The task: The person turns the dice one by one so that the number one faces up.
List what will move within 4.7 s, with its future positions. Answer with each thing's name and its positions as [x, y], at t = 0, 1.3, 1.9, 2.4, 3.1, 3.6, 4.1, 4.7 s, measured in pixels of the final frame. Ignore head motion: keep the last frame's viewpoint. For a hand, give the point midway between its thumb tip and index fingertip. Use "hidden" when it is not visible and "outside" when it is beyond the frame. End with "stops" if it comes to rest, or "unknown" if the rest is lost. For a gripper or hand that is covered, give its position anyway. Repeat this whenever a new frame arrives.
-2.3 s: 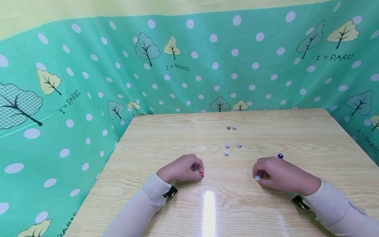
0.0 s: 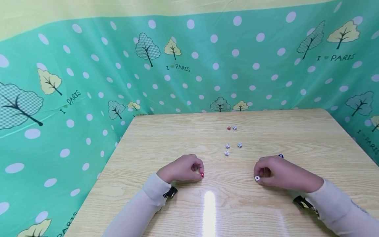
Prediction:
white die: [257, 178] [262, 168] [273, 158] [276, 156] [278, 156] [279, 156] hidden hidden
right hand: [257, 182] [262, 171] [273, 160] [275, 160] [277, 159] [278, 159] [258, 151] [240, 148]

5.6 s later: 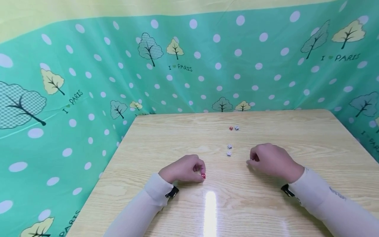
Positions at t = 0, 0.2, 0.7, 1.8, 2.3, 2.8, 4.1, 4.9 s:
right hand: [250, 165] [253, 175] [256, 186] [256, 186] [256, 186] [256, 183] [256, 183] [254, 185]

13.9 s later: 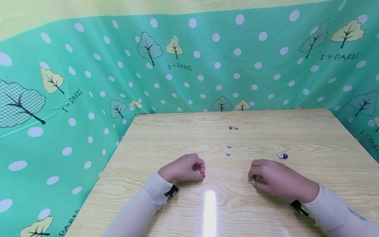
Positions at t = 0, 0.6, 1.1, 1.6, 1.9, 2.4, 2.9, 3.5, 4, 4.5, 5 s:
white die: [253, 180] [253, 180] [253, 180] [253, 180] [255, 177] [269, 160] [285, 152] [293, 153] [291, 156] stops
right hand: [251, 186] [252, 184] [252, 184] [253, 183] [255, 181] [268, 165] [284, 156] [293, 156] [291, 159] stops

